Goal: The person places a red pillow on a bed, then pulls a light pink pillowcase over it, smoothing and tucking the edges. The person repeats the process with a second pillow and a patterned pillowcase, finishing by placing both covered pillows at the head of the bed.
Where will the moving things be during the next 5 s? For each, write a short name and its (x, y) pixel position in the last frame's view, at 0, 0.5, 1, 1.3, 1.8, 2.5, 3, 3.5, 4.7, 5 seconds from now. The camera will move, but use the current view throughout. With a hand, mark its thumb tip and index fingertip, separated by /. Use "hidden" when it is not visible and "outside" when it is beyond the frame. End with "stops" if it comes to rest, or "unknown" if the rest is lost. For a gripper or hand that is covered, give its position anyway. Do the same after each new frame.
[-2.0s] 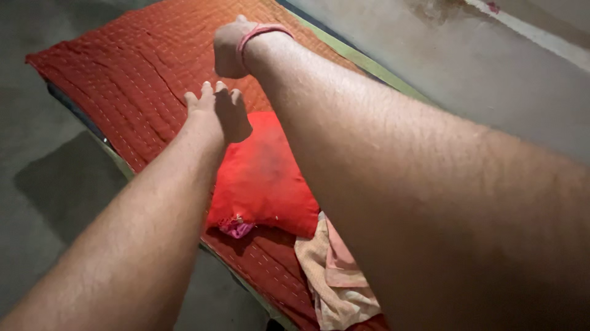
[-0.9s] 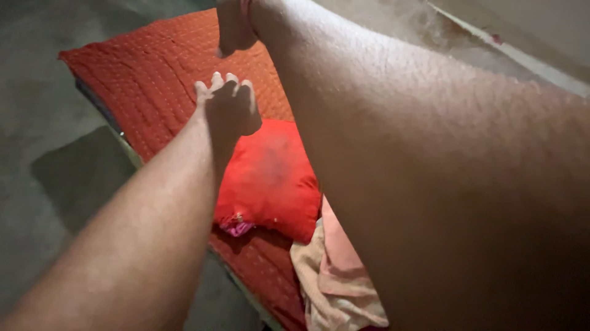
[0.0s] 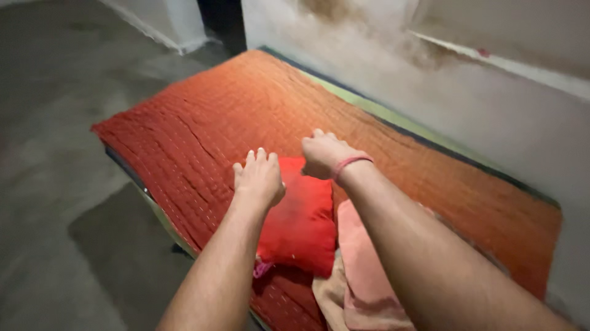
light pink pillowcase: (367, 267) (367, 267) (367, 267) (393, 253) (396, 251) (394, 228) (371, 204) (350, 193) (302, 98) (302, 136)
left hand: (278, 183)/(269, 161) (333, 216)/(333, 198) (371, 277)/(370, 271) (384, 315)/(383, 305) (381, 316)/(384, 304) (379, 228)/(374, 222) (329, 182)/(335, 163) (304, 156)/(323, 153) (258, 95)/(254, 89) (261, 149)/(257, 153)
right hand: (304, 175)/(309, 155) (388, 248)/(392, 229) (412, 292)/(411, 289) (413, 322)/(411, 302) (417, 308)/(413, 306) (418, 249)/(413, 240) (399, 202)/(403, 214) (372, 191)/(385, 186) (349, 90)/(343, 87) (341, 154)/(339, 156)

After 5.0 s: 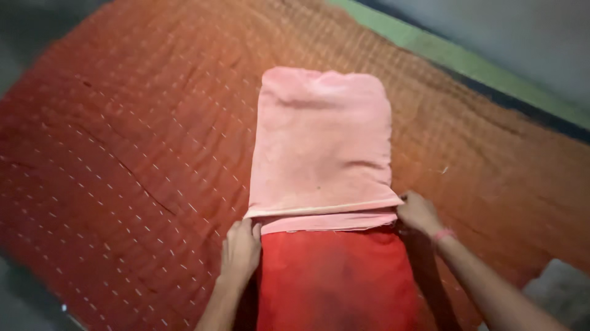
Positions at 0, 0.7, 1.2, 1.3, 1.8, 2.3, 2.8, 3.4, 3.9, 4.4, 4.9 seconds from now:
red pillow: (336, 290) (336, 290) (362, 281) (368, 279) (368, 287) (365, 300) (356, 301) (356, 301) (368, 297) (373, 312) (369, 328)
light pink pillowcase: (323, 147) (335, 139) (352, 162) (355, 157) (357, 165) (358, 171) (355, 171) (345, 175) (338, 186) (354, 211) (365, 216)
left hand: (258, 222)/(252, 225) (281, 206)/(281, 203) (333, 218)/(333, 199) (356, 211)/(358, 194) (385, 199)/(387, 197) (392, 246)/(389, 238) (283, 239)/(279, 232) (276, 257)/(278, 250) (290, 288)/(290, 282) (353, 267)/(348, 253) (428, 254)/(428, 256)
right hand: (404, 206)/(396, 205) (403, 179)/(411, 171) (390, 226)/(391, 234) (393, 225)/(390, 222) (387, 252)/(389, 225) (409, 224)/(412, 228) (423, 237)/(422, 229) (411, 233)/(412, 225) (318, 303)/(316, 276) (364, 285)/(387, 256) (417, 289)/(416, 256)

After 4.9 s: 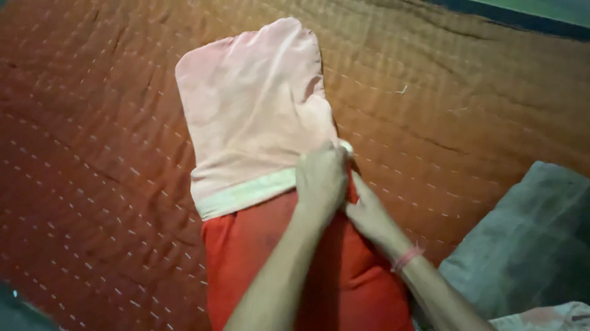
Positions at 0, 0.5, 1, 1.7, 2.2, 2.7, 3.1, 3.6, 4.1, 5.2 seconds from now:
red pillow: (295, 253) (302, 261) (276, 244) (281, 258) (291, 272) (274, 271) (279, 278) (284, 265) (286, 243) (285, 257)
light pink pillowcase: (258, 120) (255, 119) (248, 112) (226, 143) (234, 154) (228, 168) (245, 178) (250, 161) (253, 144) (254, 169)
left hand: (339, 153)/(341, 157) (270, 212)/(253, 196) (182, 217)/(183, 206) (190, 280)/(191, 277) (286, 202)/(286, 193) (329, 194)/(327, 198) (335, 244)/(338, 234) (198, 249)/(197, 222) (199, 252)/(206, 243) (343, 205)/(343, 200)
right hand: (333, 197)/(335, 164) (324, 188)/(339, 171) (265, 228)/(271, 197) (204, 312)/(198, 268) (304, 232)/(340, 199) (310, 243)/(321, 213) (323, 237)/(332, 223) (301, 250)/(320, 218) (218, 316)/(214, 259) (339, 247)/(350, 219)

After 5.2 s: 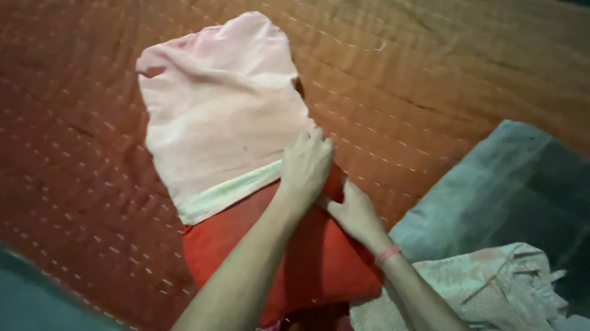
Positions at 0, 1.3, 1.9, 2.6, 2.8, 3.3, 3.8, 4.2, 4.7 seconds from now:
red pillow: (263, 207) (262, 198) (244, 187) (241, 203) (252, 210) (268, 206) (262, 209) (271, 201) (252, 194)
light pink pillowcase: (229, 115) (236, 110) (238, 101) (230, 115) (236, 124) (241, 126) (247, 131) (251, 131) (261, 123)
left hand: (323, 154)/(324, 150) (189, 211)/(181, 183) (180, 199)/(186, 190) (185, 243)/(190, 229) (208, 226)/(200, 212) (323, 165)/(323, 161) (341, 195)/(339, 192) (222, 213)/(224, 204) (196, 221)/(207, 216)
right hand: (318, 196)/(331, 170) (210, 305)/(206, 244) (202, 247)/(190, 214) (200, 255)/(190, 236) (242, 231)/(247, 210) (329, 205)/(336, 182) (321, 216)/(325, 206) (333, 202)/(353, 177) (196, 303)/(211, 244)

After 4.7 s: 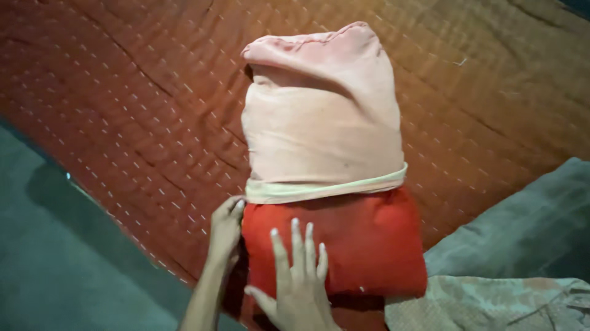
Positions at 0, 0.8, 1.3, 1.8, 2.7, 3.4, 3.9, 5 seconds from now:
red pillow: (329, 188) (288, 189) (311, 142) (337, 179) (337, 179) (337, 179) (330, 195) (314, 176)
light pink pillowcase: (324, 118) (279, 103) (293, 10) (322, 86) (328, 116) (319, 130) (317, 132) (302, 119)
left hand: (242, 203)/(253, 201) (262, 217)/(258, 189) (241, 144)/(252, 139) (319, 157)/(296, 132) (253, 203)/(255, 173) (252, 220)/(252, 203) (382, 206)/(384, 191) (245, 188)/(243, 183)
right hand: (250, 286)/(277, 231) (256, 174)/(269, 149) (375, 131)/(354, 92) (397, 164)/(399, 149) (419, 183)/(414, 163) (418, 195)/(413, 185) (395, 241)/(391, 216) (254, 309)/(261, 254)

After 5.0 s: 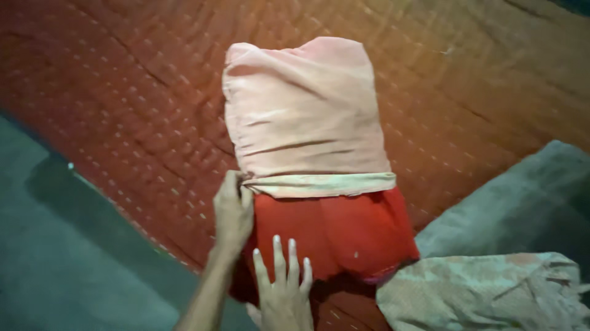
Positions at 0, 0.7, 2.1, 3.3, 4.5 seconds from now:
red pillow: (315, 175) (301, 161) (326, 175) (335, 153) (293, 136)
light pink pillowcase: (306, 118) (290, 118) (317, 134) (328, 110) (282, 118)
left hand: (247, 184)/(244, 179) (231, 197)/(225, 195) (397, 166)/(399, 159) (294, 199)/(288, 181) (262, 237)/(261, 229)
right hand: (251, 303)/(259, 249) (269, 249)/(267, 203) (402, 210)/(397, 191) (342, 237)/(340, 232) (278, 209)/(272, 202)

